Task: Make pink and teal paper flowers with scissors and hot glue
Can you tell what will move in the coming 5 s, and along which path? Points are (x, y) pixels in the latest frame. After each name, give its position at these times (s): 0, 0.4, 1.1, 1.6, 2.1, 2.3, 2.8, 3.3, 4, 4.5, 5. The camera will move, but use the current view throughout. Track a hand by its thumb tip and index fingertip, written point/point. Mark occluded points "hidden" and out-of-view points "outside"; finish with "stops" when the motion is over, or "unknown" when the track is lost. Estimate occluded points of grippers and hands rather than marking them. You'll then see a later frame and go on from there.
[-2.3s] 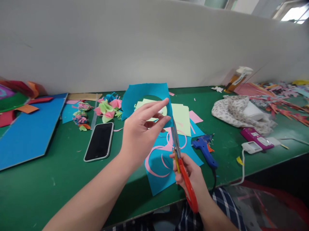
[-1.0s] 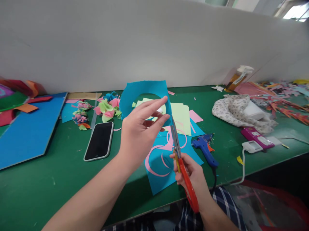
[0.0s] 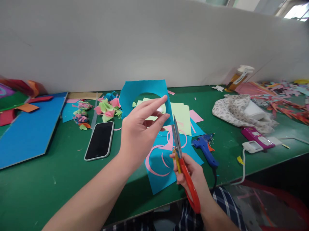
teal paper sheet with round cutout: (144, 89) (145, 89) (145, 88) (145, 88) (145, 89) (145, 88) (145, 87) (145, 89) (149, 90) (155, 93) (156, 93)
left hand: (166, 116)/(170, 97) (166, 117)/(170, 98) (167, 117)/(170, 97) (167, 117)/(170, 97) (168, 118)/(170, 97) (168, 118)/(170, 97) (167, 116)/(167, 96) (168, 118)/(169, 97) (171, 121)/(176, 100) (174, 124)/(182, 104) (175, 125)/(182, 105)
right hand: (170, 172)/(169, 158) (170, 172)/(169, 158) (169, 172)/(170, 158) (169, 171)/(170, 158) (170, 171)/(171, 159) (170, 171)/(171, 160) (172, 173)/(167, 156) (180, 177)/(168, 156) (181, 174)/(169, 155) (180, 174)/(170, 155) (182, 170)/(172, 155)

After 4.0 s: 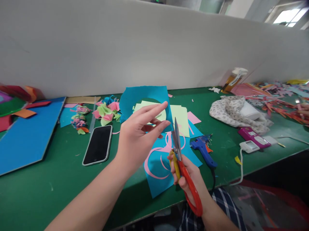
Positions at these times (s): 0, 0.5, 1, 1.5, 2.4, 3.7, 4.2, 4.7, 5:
teal paper sheet with round cutout: (145, 95) (152, 98) (152, 98) (151, 98) (152, 98) (160, 102) stops
left hand: (167, 124)/(171, 104) (171, 127)/(177, 108) (172, 128)/(177, 108) (172, 128)/(177, 108) (172, 127)/(177, 108) (177, 132)/(183, 112) stops
right hand: (178, 176)/(167, 158) (178, 175)/(168, 158) (179, 172)/(170, 157) (178, 172)/(171, 158) (177, 170)/(171, 160) (185, 174)/(170, 157) (183, 172)/(172, 158) (179, 171)/(172, 159) (176, 169)/(173, 160)

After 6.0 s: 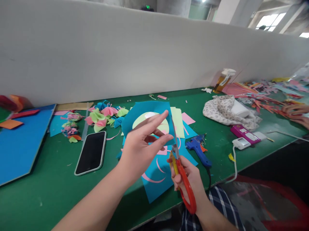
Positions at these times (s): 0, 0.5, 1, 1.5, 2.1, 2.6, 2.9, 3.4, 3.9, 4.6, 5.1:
teal paper sheet with round cutout: (148, 108) (151, 110) (151, 109) (119, 94) (124, 96) (124, 96) (123, 96) (123, 96) (123, 96) (130, 100) (133, 100)
red and yellow handled scissors: (177, 160) (178, 160) (178, 160) (171, 165) stops
left hand: (169, 136)/(169, 112) (172, 138)/(171, 114) (172, 138)/(171, 114) (152, 124)/(142, 96) (153, 124)/(147, 98) (153, 125)/(146, 98) (154, 125)/(146, 97) (154, 125)/(146, 98) (154, 125)/(146, 98) (158, 129)/(154, 101) (159, 130)/(155, 103)
right hand: (168, 173)/(167, 163) (171, 171)/(167, 162) (171, 170)/(168, 163) (164, 182)/(160, 164) (164, 169)/(161, 166) (165, 168)/(160, 166) (166, 166)/(161, 167) (159, 181)/(161, 168) (164, 173)/(161, 168) (165, 171)/(161, 165) (166, 169)/(162, 165)

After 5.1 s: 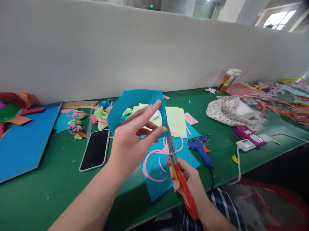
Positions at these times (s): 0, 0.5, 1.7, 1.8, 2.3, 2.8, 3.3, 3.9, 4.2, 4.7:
left hand: (163, 129)/(160, 102) (163, 129)/(160, 102) (161, 126)/(157, 101) (161, 126)/(157, 101) (163, 128)/(162, 104) (165, 128)/(165, 106) (163, 124)/(158, 107) stops
right hand: (169, 168)/(165, 164) (168, 169)/(166, 166) (164, 180)/(166, 166) (165, 177)/(166, 166) (167, 173)/(165, 164) (166, 180)/(166, 164) (167, 175)/(164, 165) (165, 179)/(165, 165) stops

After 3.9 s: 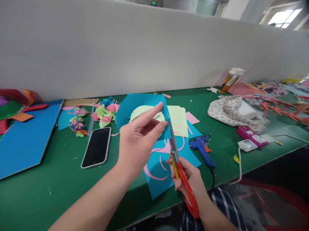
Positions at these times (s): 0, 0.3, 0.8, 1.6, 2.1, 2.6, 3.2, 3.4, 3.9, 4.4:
teal paper sheet with round cutout: (142, 101) (142, 101) (142, 101) (144, 101) (147, 102) (147, 102) (139, 107) (139, 108) (139, 110) (139, 111)
left hand: (166, 124)/(162, 104) (166, 125)/(162, 104) (166, 124)/(162, 103) (167, 126)/(165, 104) (170, 128)/(168, 106) (170, 128)/(169, 105) (157, 119)/(158, 107) (158, 118)/(158, 108) (156, 119)/(158, 110) (158, 121)/(162, 113)
right hand: (167, 178)/(167, 164) (168, 177)/(168, 164) (169, 177)/(169, 165) (172, 178)/(166, 163) (172, 177)/(167, 162) (168, 175)/(168, 163) (167, 179)/(165, 165) (173, 181)/(165, 164) (175, 182)/(164, 163) (171, 181)/(164, 164)

